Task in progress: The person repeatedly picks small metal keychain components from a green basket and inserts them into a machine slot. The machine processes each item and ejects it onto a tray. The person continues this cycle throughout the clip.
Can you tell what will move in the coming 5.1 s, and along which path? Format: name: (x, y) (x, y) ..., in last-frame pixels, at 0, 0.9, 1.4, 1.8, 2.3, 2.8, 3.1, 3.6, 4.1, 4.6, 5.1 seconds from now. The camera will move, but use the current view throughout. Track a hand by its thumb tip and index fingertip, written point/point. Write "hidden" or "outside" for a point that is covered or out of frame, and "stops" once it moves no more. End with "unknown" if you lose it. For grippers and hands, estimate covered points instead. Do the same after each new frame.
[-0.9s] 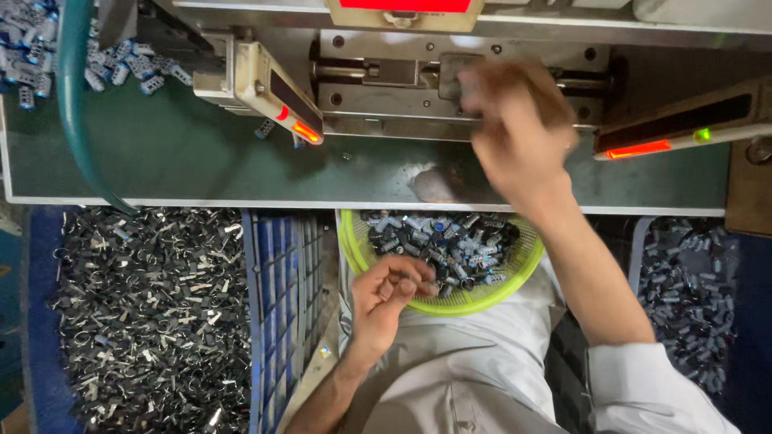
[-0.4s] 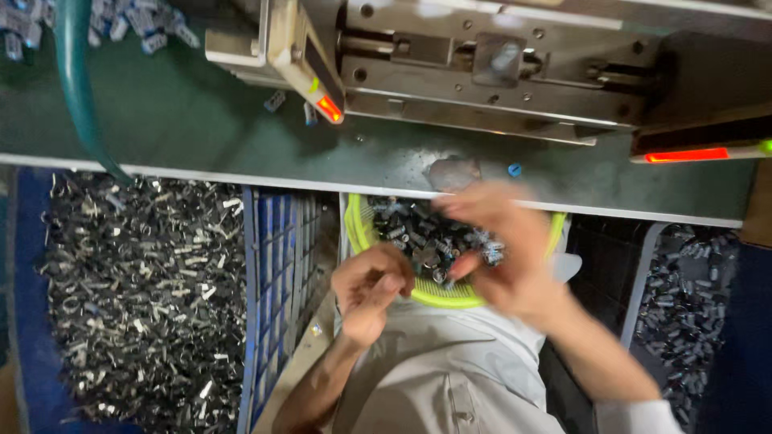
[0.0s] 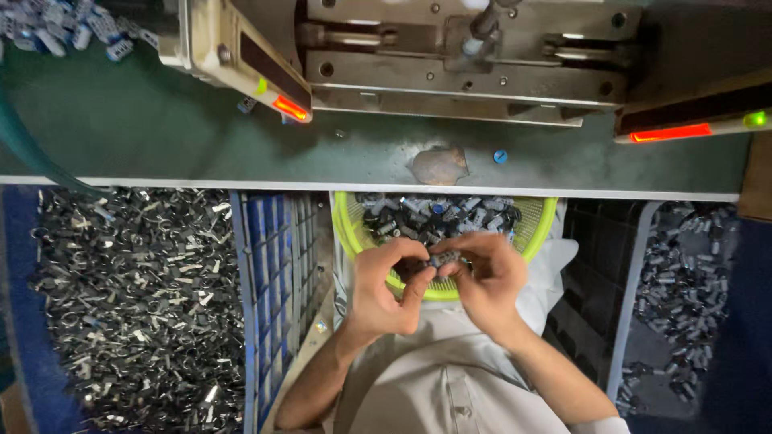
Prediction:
small grey and blue lock component: (444, 259) (512, 16) (499, 30) (478, 42) (478, 42) hidden hidden hidden hidden hidden hidden
small grey and blue lock component: hidden hidden hidden (406, 251) (435, 255) (444, 269) (514, 219) (480, 37) (463, 36) (469, 45) (469, 45)
small grey and blue lock component: hidden hidden hidden hidden hidden hidden hidden hidden (399, 235) (436, 245) (477, 209)
black ring clip with metal tab: hidden hidden hidden (391, 255) (407, 251) (318, 280) (266, 297) hidden hidden hidden hidden
black ring clip with metal tab: hidden hidden hidden hidden hidden hidden hidden hidden (378, 237) (423, 264) (390, 262)
left hand: (428, 267)/(423, 256) (409, 232)/(405, 204) (403, 246)/(410, 235) (421, 257)/(416, 246) (415, 249)/(411, 239) (418, 285)/(419, 271) (231, 303)/(270, 285) (421, 218)/(408, 201) (401, 242)/(397, 234) (419, 267)/(425, 255) (391, 259)/(384, 237)
right hand: (449, 262)/(456, 249) (532, 26)/(529, 14) (523, 50)/(525, 35) (487, 178)/(475, 160) (448, 259)/(446, 240) (440, 277)/(463, 262) (504, 212)/(539, 212) (488, 41)/(492, 46) (501, 81)/(485, 71) (443, 245)/(451, 236) (473, 209)/(499, 198)

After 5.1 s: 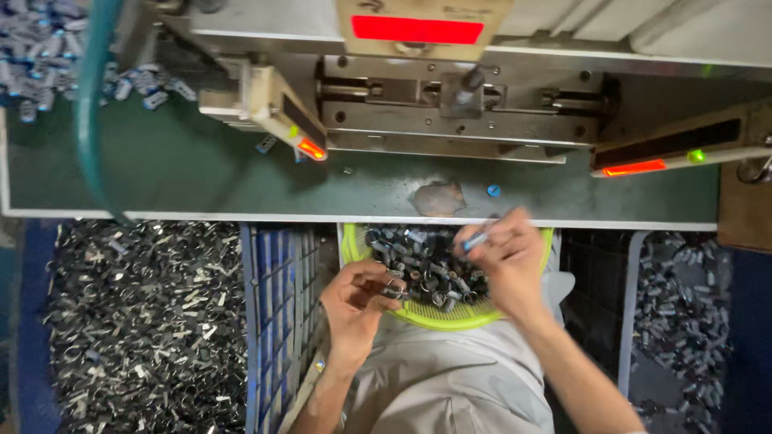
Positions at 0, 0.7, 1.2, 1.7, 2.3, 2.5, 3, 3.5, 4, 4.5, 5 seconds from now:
small grey and blue lock component: (475, 240) (471, 95) (471, 95) hidden hidden hidden hidden hidden hidden hidden hidden
small grey and blue lock component: hidden (384, 271) (456, 271) (459, 257) (458, 247) (509, 119) hidden hidden hidden hidden hidden
black ring clip with metal tab: (393, 292) (358, 270) (416, 292) hidden hidden hidden hidden hidden hidden hidden hidden
left hand: (394, 289)/(387, 267) (392, 277)/(384, 257) (442, 290)/(422, 281) (386, 321)/(362, 277) (378, 240)/(351, 194) (242, 137)/(118, 88) (288, 70)/outside (345, 206)/(324, 176) (407, 285)/(411, 277) (384, 297)/(398, 270) (375, 294)/(391, 273)
right hand: (472, 240)/(496, 229) (480, 196)/(483, 173) (458, 279)/(462, 261) (457, 278)/(455, 244) (463, 247)/(466, 229) (512, 135)/(513, 121) (503, 83)/(492, 84) (448, 265)/(456, 238) (551, 240)/(562, 236) (531, 194)/(541, 201) (524, 196)/(540, 187)

